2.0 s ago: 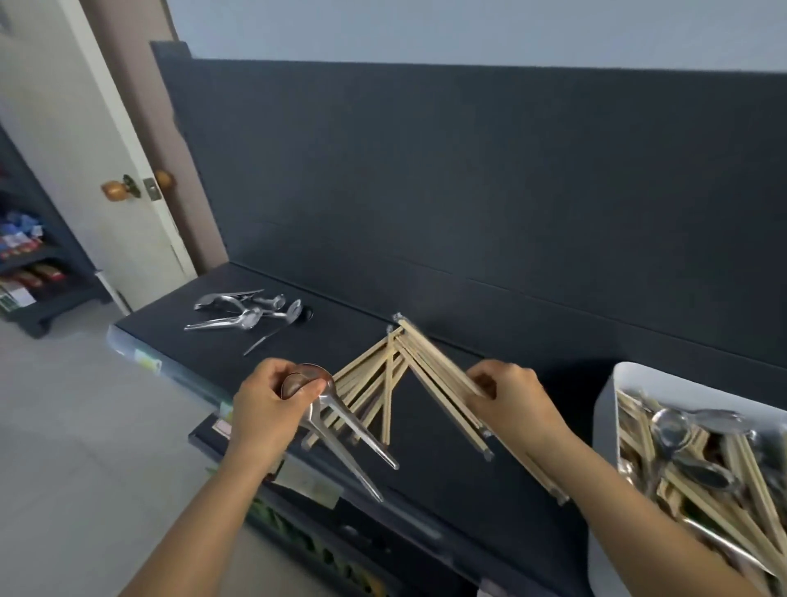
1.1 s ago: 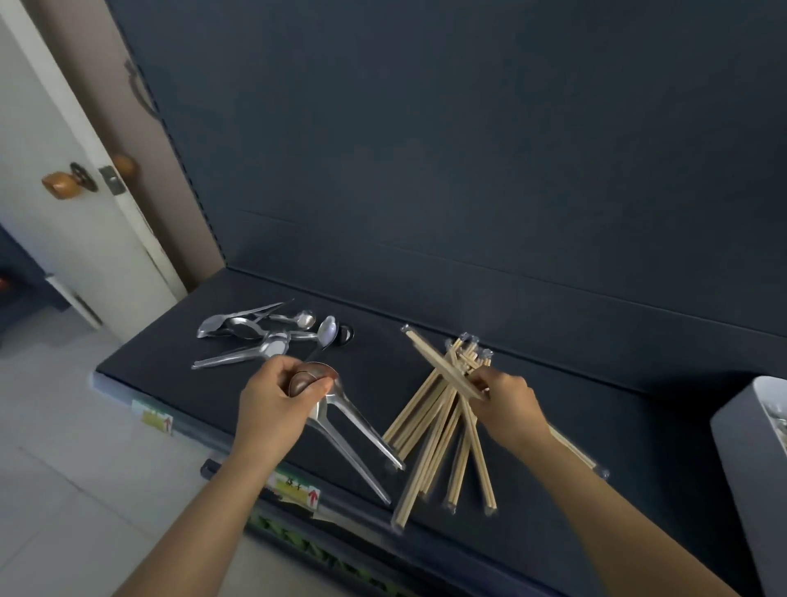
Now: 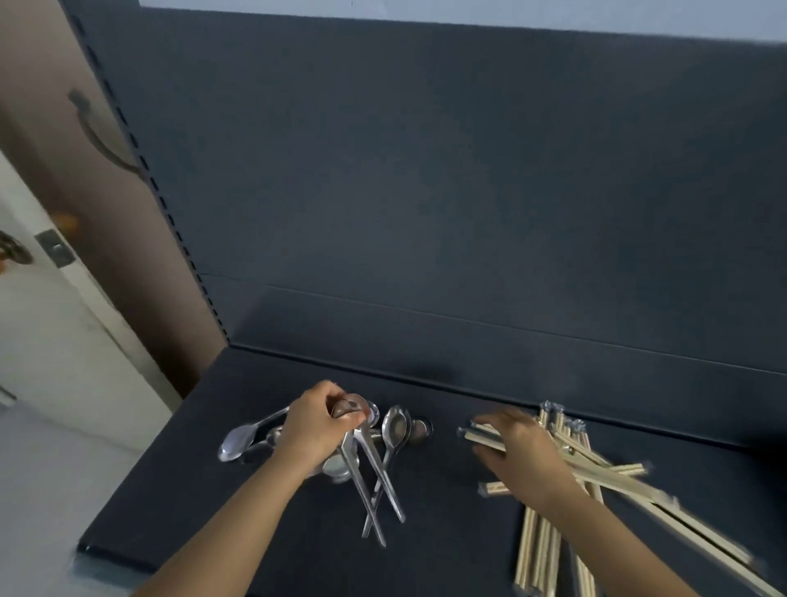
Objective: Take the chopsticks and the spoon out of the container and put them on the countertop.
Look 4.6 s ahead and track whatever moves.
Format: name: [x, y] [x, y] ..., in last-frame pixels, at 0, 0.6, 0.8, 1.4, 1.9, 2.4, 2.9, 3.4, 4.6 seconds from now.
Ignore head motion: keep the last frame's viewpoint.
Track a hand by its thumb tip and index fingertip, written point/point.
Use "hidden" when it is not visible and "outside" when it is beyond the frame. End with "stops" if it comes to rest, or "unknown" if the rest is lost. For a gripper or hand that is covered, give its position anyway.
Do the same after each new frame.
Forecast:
pair of metal spoons: [363, 455] [384, 472] stops
bunch of wrapped wooden chopsticks: [596, 480] [598, 487] [554, 460] stops
left hand: [364, 413]/[348, 400] [403, 416]/[393, 390] [488, 424]/[479, 395] outside outside outside outside outside outside
right hand: [474, 445]/[472, 417] [566, 468]/[564, 438] [675, 503]/[668, 467] outside outside outside outside outside outside

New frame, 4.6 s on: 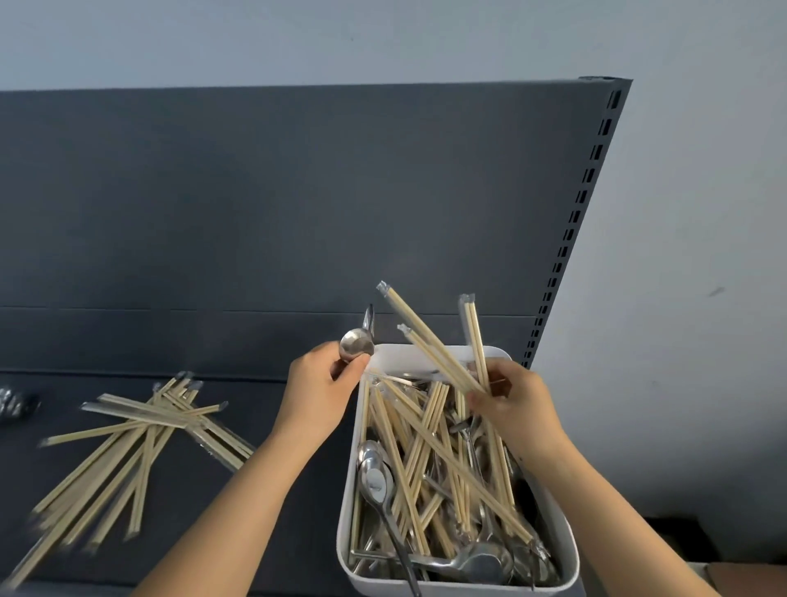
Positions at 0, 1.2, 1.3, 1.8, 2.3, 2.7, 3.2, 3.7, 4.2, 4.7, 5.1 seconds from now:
metal spoons: [357, 346] [39, 449] outside outside outside outside outside outside outside hidden hidden
bunch of wrapped wooden chopsticks: [473, 375] [254, 357] [213, 377] [164, 431] [171, 431] [157, 427] [146, 428] [139, 436] [147, 435] stops
left hand: [363, 355]/[356, 368] [40, 471]/[45, 467] outside outside outside outside outside outside outside [83, 408]/[112, 363] [245, 473]/[268, 404]
right hand: [467, 393]/[464, 374] [222, 372]/[217, 344] [173, 392]/[165, 368] [122, 443]/[116, 434] [134, 433]/[126, 401] [73, 409]/[72, 384] [39, 407]/[54, 386] [36, 414]/[49, 393] [51, 412]/[61, 391] [203, 434]/[222, 397] [417, 508]/[443, 451]

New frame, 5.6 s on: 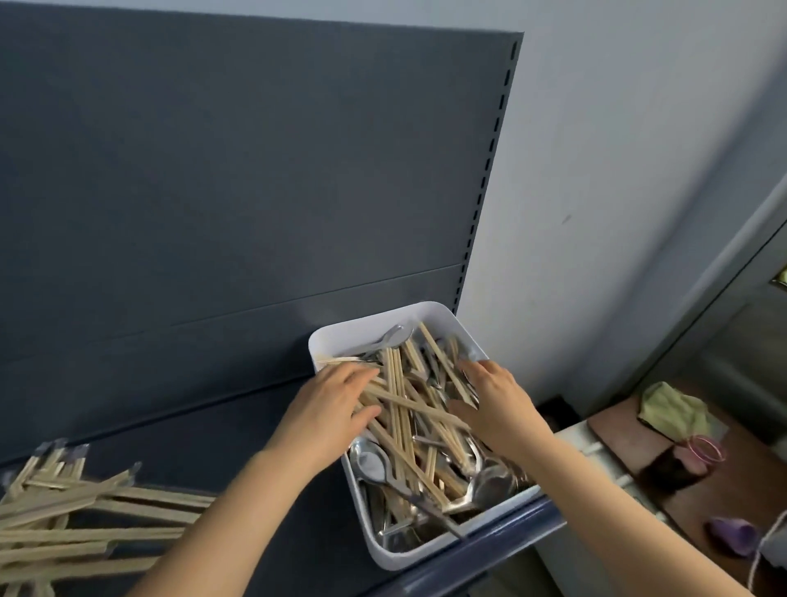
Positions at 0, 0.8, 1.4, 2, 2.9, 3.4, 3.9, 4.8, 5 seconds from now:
two packs of wooden chopsticks: hidden [397, 401] [407, 402] [393, 397] [312, 317] [182, 386] [173, 430] [232, 373] [179, 410]
bunch of wrapped wooden chopsticks: hidden hidden hidden hidden hidden [373, 403] [378, 383] [399, 294] [400, 257]
left hand: [384, 398]/[383, 355] [397, 372]/[395, 343] [428, 399]/[397, 379] [401, 378]/[383, 372] [310, 290]/[298, 272] [178, 353]/[155, 338] [172, 397]/[152, 380] [233, 345]/[215, 327] [177, 373]/[154, 357]
right hand: [447, 393]/[452, 352] [427, 375]/[410, 360] [435, 380]/[420, 369] [432, 361]/[436, 372] [405, 308]/[401, 324] [350, 390]/[369, 367] [362, 374]/[366, 376] [375, 279]/[384, 279] [374, 236]/[380, 236]

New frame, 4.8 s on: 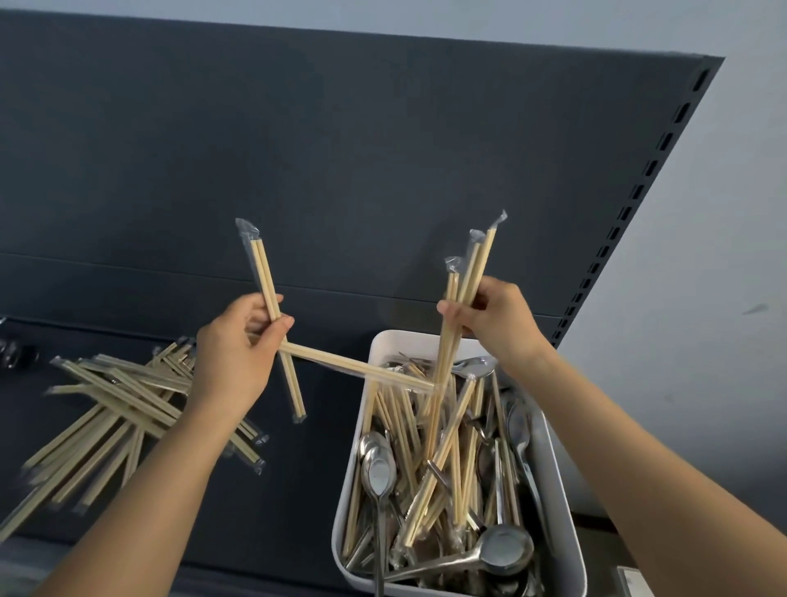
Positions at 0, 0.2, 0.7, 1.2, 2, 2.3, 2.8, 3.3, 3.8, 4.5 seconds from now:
two packs of wooden chopsticks: [280, 340] [227, 352] outside outside [131, 402] [144, 402] [144, 390] stops
bunch of wrapped wooden chopsticks: [455, 326] [456, 289] [277, 272] [154, 384] [222, 401] [230, 405] [229, 398] stops
left hand: [288, 317]/[282, 297] [234, 323]/[224, 305] outside outside [144, 363]/[157, 325] [153, 378]/[167, 358] [192, 392]/[214, 362] [302, 430]/[334, 389] [427, 454]/[441, 409] [437, 436]/[438, 392]
right hand: [437, 302]/[447, 306] [441, 259]/[449, 261] [262, 241]/[269, 245] [132, 342]/[142, 347] [194, 365]/[202, 349] [211, 372]/[217, 355] [276, 365]/[295, 340] [470, 486]/[494, 461] [499, 453]/[513, 417] [472, 423]/[463, 402]

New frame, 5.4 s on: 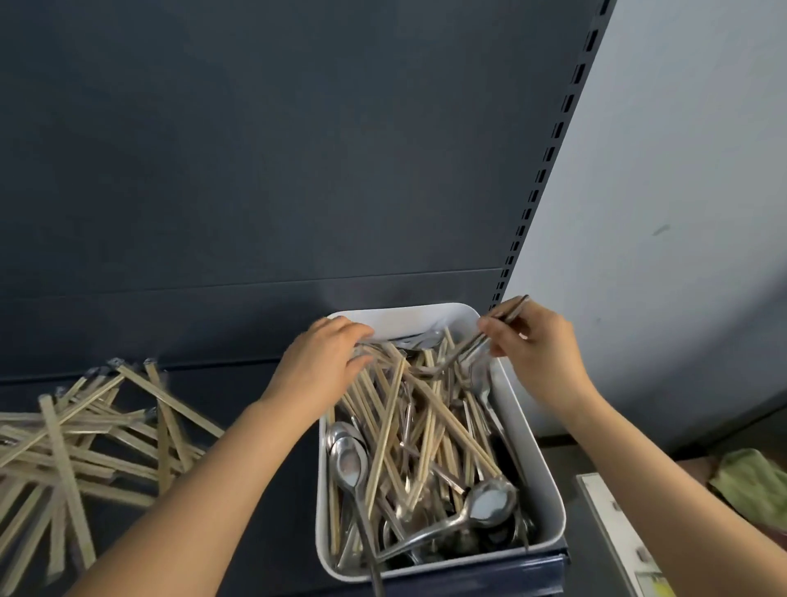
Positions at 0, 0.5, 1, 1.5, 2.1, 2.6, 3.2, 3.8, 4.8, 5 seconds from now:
pair of metal spoons: [473, 345] [513, 355] [551, 365] [595, 355] [603, 364] [640, 354] [635, 367] [434, 303] outside outside
pair of metal spoons: [494, 418] [494, 418] [494, 418] [490, 411] [482, 391] [485, 433] [462, 479] [283, 417] outside outside
left hand: [375, 349]/[375, 320] [433, 422]/[402, 382] [454, 402]/[419, 382] [486, 375]/[464, 352] [479, 351]/[470, 347] [503, 455]/[492, 456] [495, 482]/[473, 469] [252, 353]/[257, 347] outside outside
right hand: [482, 318]/[487, 327] [528, 317]/[534, 329] [566, 328]/[572, 340] [612, 317]/[619, 330] [622, 321]/[634, 334] [667, 305]/[681, 319] [653, 320]/[666, 335] [455, 256]/[460, 268] outside outside

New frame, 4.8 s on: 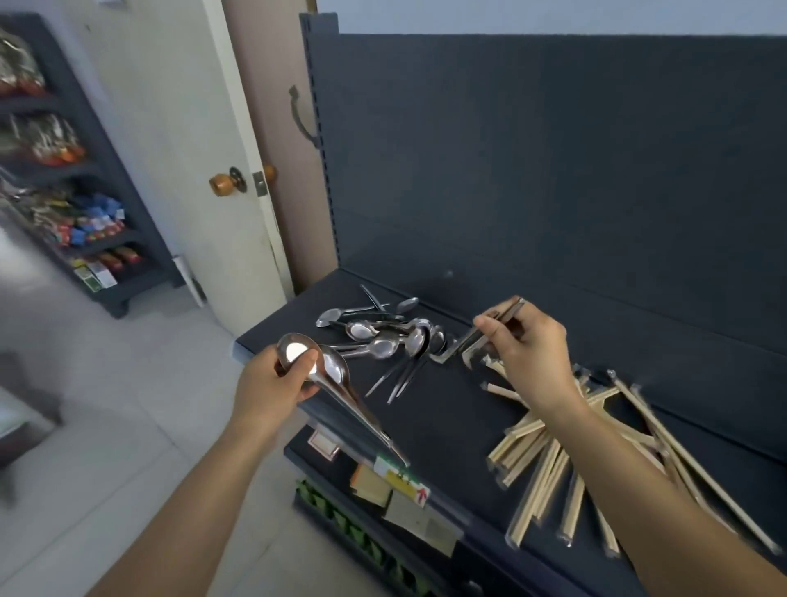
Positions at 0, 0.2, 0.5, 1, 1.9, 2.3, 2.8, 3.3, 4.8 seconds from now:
pair of metal spoons: [476, 335] [431, 312] [401, 311] [395, 320] [394, 314] [393, 313] hidden hidden hidden
pair of metal spoons: [338, 388] [321, 362] [338, 342] [353, 349] [355, 357] [354, 354] hidden hidden hidden
left hand: [312, 349]/[311, 349] [298, 329]/[296, 330] [316, 312]/[315, 316] [341, 320]/[341, 323] [347, 335]/[349, 323] [347, 332]/[348, 314] [546, 446]/[567, 411] outside outside
right hand: [478, 315]/[481, 325] [429, 299]/[430, 304] [401, 308]/[398, 305] [407, 347]/[401, 336] [407, 353]/[406, 339] [429, 365]/[433, 345] outside outside outside

